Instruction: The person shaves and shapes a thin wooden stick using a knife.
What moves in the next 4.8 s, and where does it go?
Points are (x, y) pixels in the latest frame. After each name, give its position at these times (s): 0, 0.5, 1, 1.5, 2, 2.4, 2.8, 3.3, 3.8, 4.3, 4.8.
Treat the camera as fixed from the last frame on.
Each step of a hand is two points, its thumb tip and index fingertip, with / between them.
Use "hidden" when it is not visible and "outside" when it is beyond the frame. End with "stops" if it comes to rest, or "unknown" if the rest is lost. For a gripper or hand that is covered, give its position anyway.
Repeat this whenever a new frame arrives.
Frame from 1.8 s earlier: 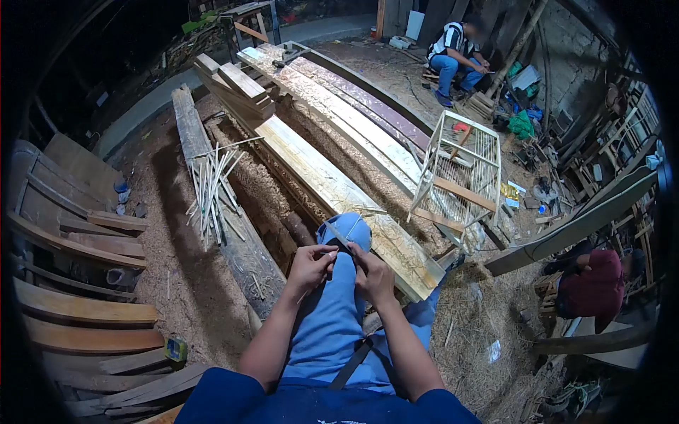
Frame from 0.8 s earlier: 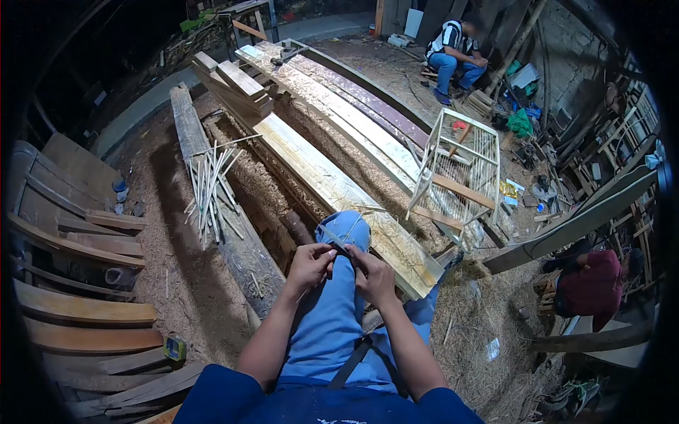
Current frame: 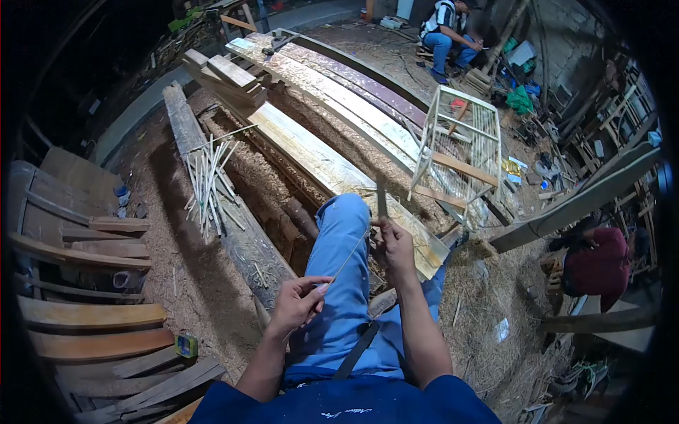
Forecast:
knife: (382, 209) (398, 215) (414, 208) (395, 215) (337, 251) (333, 252) (329, 255) (348, 242) (339, 246) stops
thin wooden stick: (347, 260) (362, 269) (370, 262) (340, 247) (347, 236) (344, 236) (342, 236) (326, 268) (348, 224) (341, 238) (341, 235)
left hand: (326, 287)/(332, 281) (343, 295)/(347, 284) (341, 294)/(347, 287) (319, 271)/(325, 279) (328, 259)/(330, 264) (327, 257)/(327, 262) (326, 261)/(328, 266) (312, 295)/(316, 298) (333, 246)/(333, 253) (326, 271)/(330, 275) (327, 265)/(333, 270)
right hand: (382, 218)/(372, 226) (385, 232)/(382, 238) (397, 227)/(395, 227) (400, 224)/(383, 229) (350, 270)/(346, 255) (345, 271)/(343, 253) (341, 275)/(337, 257) (356, 261)/(354, 242) (350, 263)/(348, 246) stops

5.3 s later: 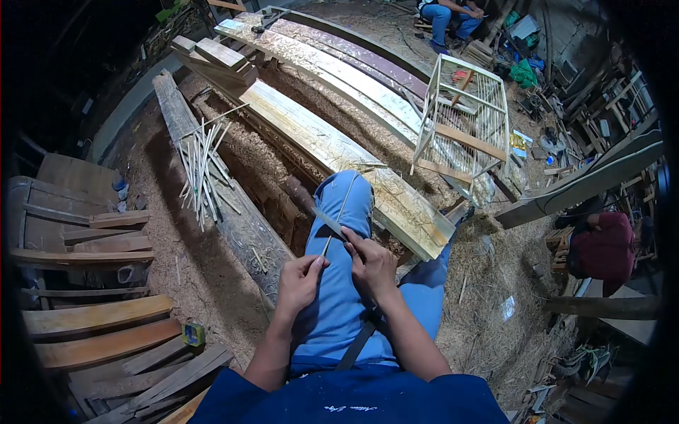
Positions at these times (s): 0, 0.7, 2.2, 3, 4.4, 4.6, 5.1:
thin wooden stick: (337, 220) (346, 213) (342, 219) (343, 211) (316, 259) (312, 259) (344, 211)
left hand: (321, 257)/(326, 262) (331, 237)/(333, 239) (321, 247)/(328, 249) (324, 232)/(324, 237) (298, 286)/(302, 293) (293, 288)/(299, 293) (330, 230)/(331, 235)

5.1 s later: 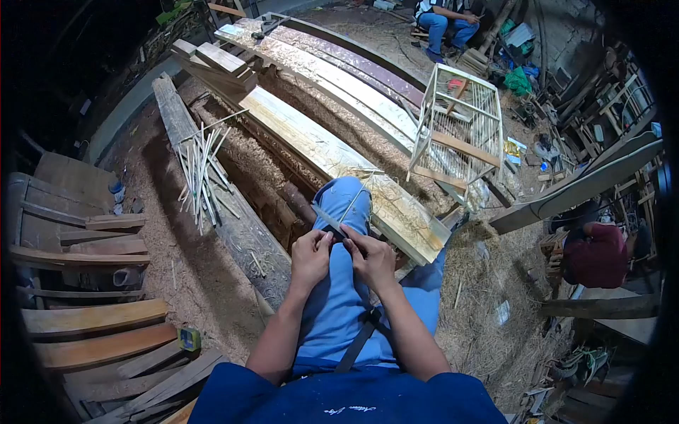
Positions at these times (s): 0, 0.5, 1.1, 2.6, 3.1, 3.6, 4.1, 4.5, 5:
knife: (335, 225) (339, 222) (337, 226) (384, 208) (342, 218) (332, 230) (332, 226) stops
thin wooden stick: (344, 215) (320, 258) (342, 212) (337, 260) (345, 216) (341, 218) (339, 216) (338, 221) (326, 243)
left hand: (329, 234)/(330, 238) (304, 281)/(308, 288) (328, 231)/(327, 237) (307, 291)/(308, 295) (332, 239)/(332, 237) (328, 237)/(326, 241) (325, 239)/(326, 246) (323, 249)/(322, 258) (311, 266)/(314, 272)
right hand: (348, 243)/(344, 227) (349, 238)/(348, 221) (348, 244)/(346, 228) (372, 221)/(367, 233) (354, 236)/(349, 218) (346, 250)/(340, 230) (347, 247)/(342, 227) stops

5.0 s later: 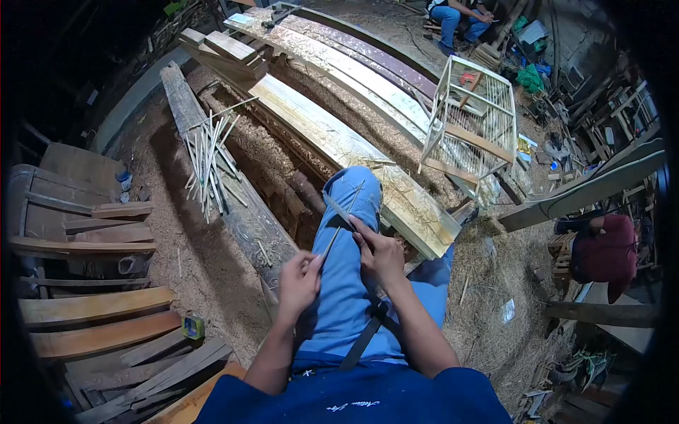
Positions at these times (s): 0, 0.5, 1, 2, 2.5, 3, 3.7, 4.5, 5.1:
knife: (344, 215) (345, 215) (344, 215) (359, 208) (390, 204) (374, 196) (340, 218) (357, 204) (348, 204)
thin wooden stick: (335, 233) (350, 212) (321, 259) (317, 262) (339, 254) (342, 223) (347, 210) (351, 215) (348, 209)
left hand: (320, 257)/(322, 263) (332, 241)/(334, 248) (304, 283)/(307, 287) (286, 300)/(289, 303) (304, 287)/(306, 289) (335, 236)/(335, 228) (337, 234)/(335, 229) (349, 231)/(352, 215) (338, 228)/(344, 218)
right hand: (355, 237)/(354, 216) (354, 237)/(352, 217) (356, 236)/(353, 215) (365, 227)/(365, 208) (374, 215)/(371, 226) (375, 209)/(377, 200) (353, 239)/(347, 216) (374, 225)/(365, 203) (356, 218)/(357, 210)

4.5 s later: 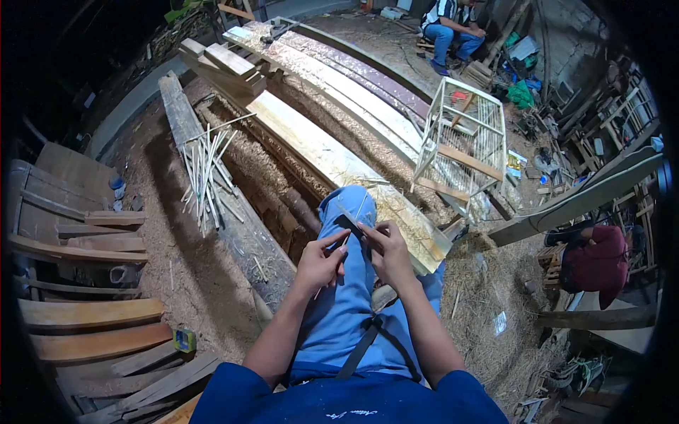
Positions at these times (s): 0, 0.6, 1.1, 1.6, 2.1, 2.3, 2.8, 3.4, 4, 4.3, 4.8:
knife: (354, 223) (345, 223) (348, 219) (344, 225) (348, 221) (346, 229) (349, 224) (346, 227) (344, 232) (343, 226) (347, 222)
thin wooden stick: (348, 233) (345, 227) (333, 261) (344, 230) (333, 261) (343, 234) (329, 263) (334, 246) (339, 243) (330, 254) (346, 231)
left hand: (346, 248)/(349, 233) (335, 246)/(341, 235) (321, 286)/(327, 271) (334, 251)/(340, 238) (326, 282)/(328, 267) (337, 259)/(338, 245) (322, 290)/(323, 275) (327, 265)/(331, 254) (331, 264)/(333, 253) (323, 272)/(325, 263) (337, 248)/(341, 241)
right hand: (369, 243)/(361, 222) (352, 235)/(353, 228) (354, 231)/(356, 224) (352, 233)/(355, 232) (353, 230)/(358, 231) (353, 236)/(359, 236) (352, 231)/(359, 233) (350, 234)/(357, 236) (351, 239)/(358, 240) (348, 233)/(356, 235) (352, 229)/(360, 229)

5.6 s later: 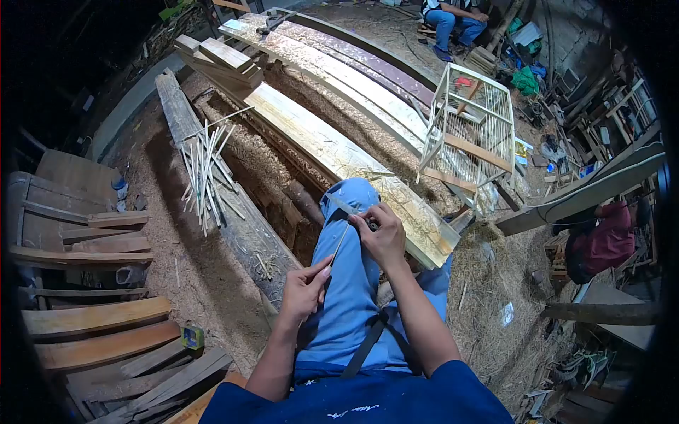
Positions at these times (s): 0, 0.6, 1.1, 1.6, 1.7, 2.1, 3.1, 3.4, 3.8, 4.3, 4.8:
knife: (351, 212) (345, 221) (347, 215) (340, 235) (343, 232) (343, 234) (390, 215) (403, 220) (418, 227) (438, 219) (439, 232)
thin wooden stick: (337, 248) (347, 228) (341, 240) (341, 248) (340, 252) (339, 254) (354, 256) (359, 265) (365, 262) (371, 255) (348, 248)
left hand: (329, 270)/(332, 259) (339, 247)/(344, 237) (335, 257)/(338, 247) (332, 270)/(335, 258) (333, 274)/(335, 262) (331, 277)/(334, 266) (333, 285)/(338, 274) (342, 290)/(346, 279) (351, 273)/(346, 285) (335, 278)/(330, 284) (305, 255)/(305, 255)
right hand: (354, 218)/(363, 218) (350, 229)/(360, 228) (353, 222)/(363, 221) (348, 242)/(359, 241) (351, 240)/(361, 240) (352, 240)/(362, 240) (380, 221)/(374, 226) (385, 230)/(381, 238) (395, 236)/(390, 235) (419, 221)/(413, 217) (420, 229)/(417, 228)

